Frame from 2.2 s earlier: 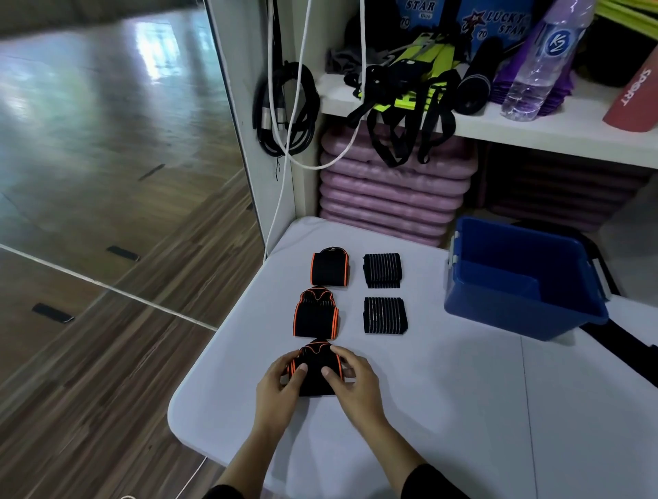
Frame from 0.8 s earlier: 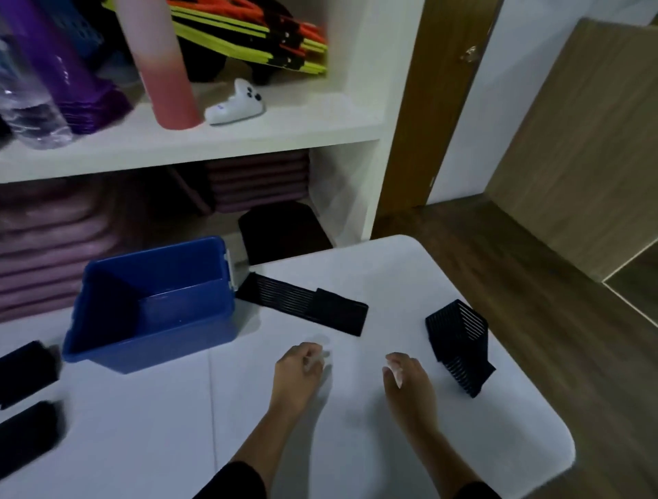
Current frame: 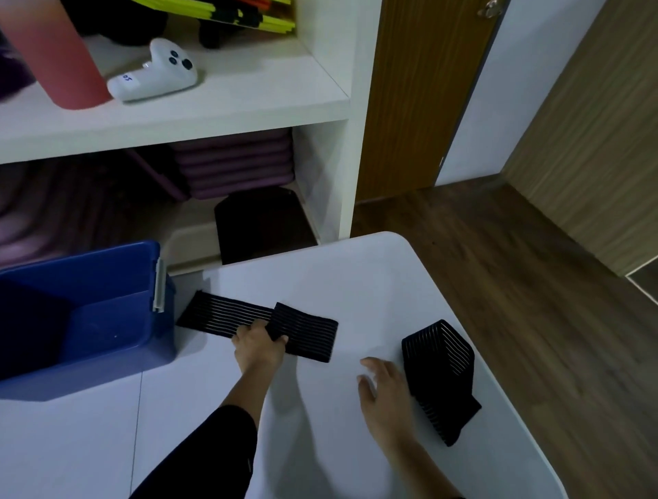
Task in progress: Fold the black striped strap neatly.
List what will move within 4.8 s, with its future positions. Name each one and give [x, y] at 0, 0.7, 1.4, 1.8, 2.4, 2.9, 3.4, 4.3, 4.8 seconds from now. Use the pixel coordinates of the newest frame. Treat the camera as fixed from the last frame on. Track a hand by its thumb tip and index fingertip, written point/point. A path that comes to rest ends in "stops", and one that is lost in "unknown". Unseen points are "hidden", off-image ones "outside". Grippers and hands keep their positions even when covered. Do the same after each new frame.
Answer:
black striped strap: [259, 323] [268, 340] [269, 352] [317, 312] [332, 277] [322, 261] [300, 233] [268, 212] [292, 375]
black striped strap: [441, 377] [454, 373] [437, 386] [384, 310] hidden hidden hidden hidden hidden
left hand: [285, 336]/[264, 323] [313, 369]/[310, 364] [325, 358]/[322, 357] [326, 263]/[324, 275] [330, 137]/[303, 88] [300, 83]/[299, 72] [255, 20]/[270, 9] [245, 212]/[243, 193] [278, 490]/[292, 489]
right hand: [362, 376]/[360, 361] [420, 394]/[417, 363] [431, 330]/[419, 324] [420, 232]/[400, 205] [396, 66]/[342, 89] [345, 102]/[315, 31] [341, 26]/outside [289, 205]/[291, 182] [335, 490]/[319, 477]

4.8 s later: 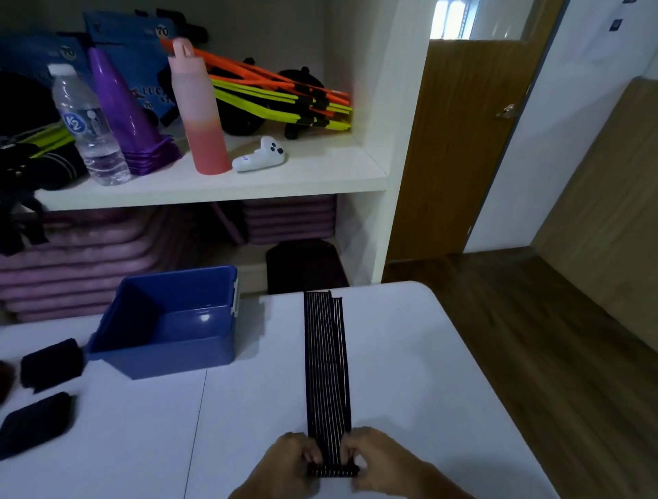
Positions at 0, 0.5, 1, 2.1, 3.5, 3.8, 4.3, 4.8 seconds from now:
black striped strap: [328, 383] [329, 404] [330, 399] [330, 393] [328, 399] [327, 395] [326, 396] [325, 390]
left hand: [309, 480]/[321, 480] [292, 399]/[306, 383] [317, 373]/[316, 350] [314, 347]/[315, 328] outside/[320, 495] [315, 458]/[312, 463] [317, 495]/[321, 454] [312, 449]/[308, 433]
right hand: [358, 482]/[346, 468] [358, 403]/[349, 386] [339, 382]/[337, 373] [341, 353]/[344, 336] outside/[329, 478] [338, 456]/[345, 456] [339, 495]/[333, 456] [336, 436]/[344, 442]

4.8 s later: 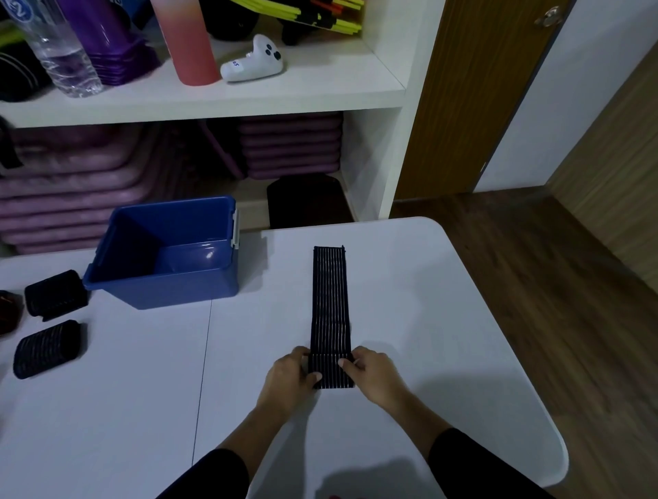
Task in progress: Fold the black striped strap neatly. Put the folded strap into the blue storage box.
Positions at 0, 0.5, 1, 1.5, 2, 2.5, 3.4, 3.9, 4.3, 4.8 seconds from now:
black striped strap: [330, 320] [331, 321] [325, 324] [323, 323] [329, 337] [332, 332] [333, 364] [301, 339] [198, 271] [131, 240]
left hand: [318, 371]/[313, 357] [315, 388]/[322, 361] [310, 358]/[306, 340] [318, 373]/[317, 345] [318, 342]/[313, 326] [323, 350]/[323, 335] [327, 368]/[323, 347] [281, 334]/[280, 320] [153, 290]/[155, 275] [94, 252]/[90, 229]
right hand: [341, 360]/[348, 366] [344, 388]/[338, 355] [341, 354]/[343, 340] [340, 368]/[333, 341] [346, 342]/[339, 326] [342, 349]/[339, 338] [334, 375]/[342, 359] [307, 343]/[311, 328] [215, 272]/[218, 262] [151, 239]/[159, 240]

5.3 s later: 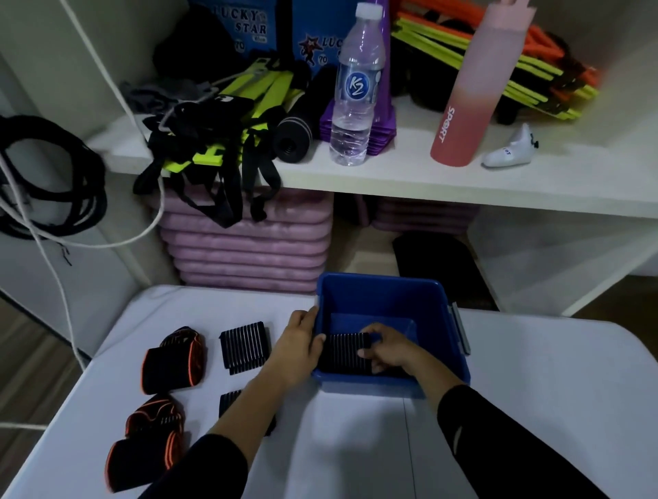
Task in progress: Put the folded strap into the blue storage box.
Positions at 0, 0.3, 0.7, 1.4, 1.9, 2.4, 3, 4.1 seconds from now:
black striped strap: [344, 353] [343, 381] [346, 395] stops
folded black striped strap: [234, 406] [234, 406] [234, 406] [250, 413] [245, 418] [246, 373] [370, 347] [348, 357]
left hand: [322, 330]/[316, 299] [321, 351]/[316, 316] [317, 361]/[314, 329] [234, 419]/[227, 384] [228, 438]/[226, 401] [223, 397]/[221, 368] [321, 356]/[318, 323] [244, 357]/[238, 335]
right hand: [360, 355]/[360, 338] [355, 389]/[357, 371] [354, 395]/[361, 359] [256, 407]/[275, 393] [248, 402]/[259, 415] [250, 367]/[261, 339] [379, 341]/[392, 330] [295, 310]/[289, 288]

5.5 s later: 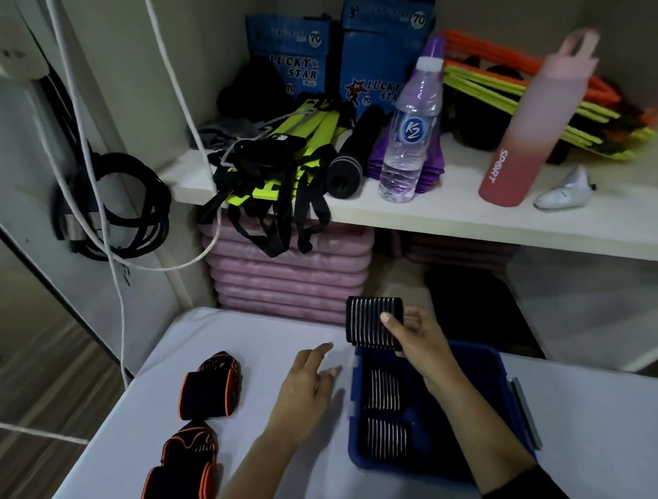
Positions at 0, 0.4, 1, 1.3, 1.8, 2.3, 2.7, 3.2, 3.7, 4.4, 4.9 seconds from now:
black strap with orange edges: outside outside outside outside outside outside outside [408, 434] [449, 429] [449, 449] [450, 449]
folded black striped strap: [373, 322] [397, 371] [387, 371] stops
left hand: [331, 366]/[333, 338] [366, 379]/[365, 345] [367, 379]/[366, 345] [356, 383]/[358, 356] outside outside outside [346, 411]/[346, 376] [371, 406]/[366, 369] [371, 409]/[368, 370] [349, 403]/[358, 379]
right hand: [382, 313]/[394, 311] [409, 360]/[419, 365] [396, 367]/[411, 368] [409, 361]/[427, 350] outside outside outside [415, 424]/[426, 396] [455, 419]/[459, 405] [440, 440]/[448, 435] [439, 408]/[440, 389]

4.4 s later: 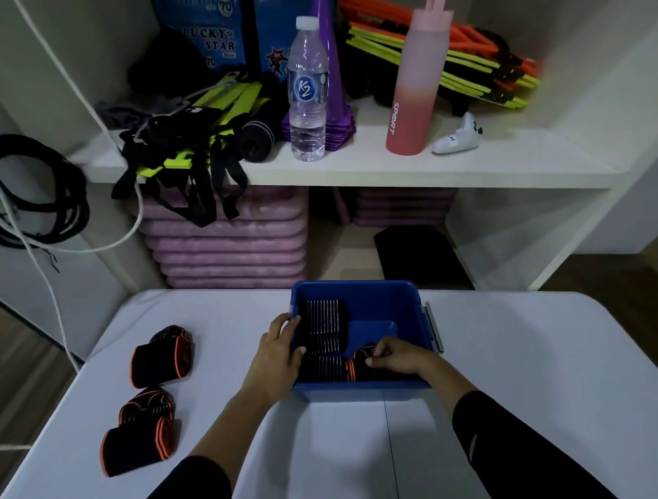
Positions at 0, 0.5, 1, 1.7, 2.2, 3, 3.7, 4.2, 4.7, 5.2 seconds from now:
black strap with orange edges: [139, 435] [139, 435] [150, 429] [162, 431] [271, 328] [366, 331] stops
black strap with orange edges: [161, 358] [161, 358] [161, 358] [161, 358] [161, 358] [161, 358] [161, 358] [169, 354] [170, 358] [203, 329]
left hand: [302, 345]/[298, 314] [279, 341]/[286, 321] [109, 431]/[110, 411] [133, 436]/[135, 420] [218, 332]/[224, 311] [297, 336]/[291, 310] [276, 325]/[280, 309] [144, 355]/[142, 340] [152, 375]/[144, 350] [182, 337]/[170, 316]
right hand: [365, 361]/[374, 357] [361, 334]/[361, 320] [164, 433]/[176, 401] [150, 438]/[153, 396] [274, 331]/[271, 309] [372, 327]/[368, 313] [355, 312]/[364, 293] [201, 347]/[210, 327] [151, 359]/[171, 330] [201, 326]/[205, 297]

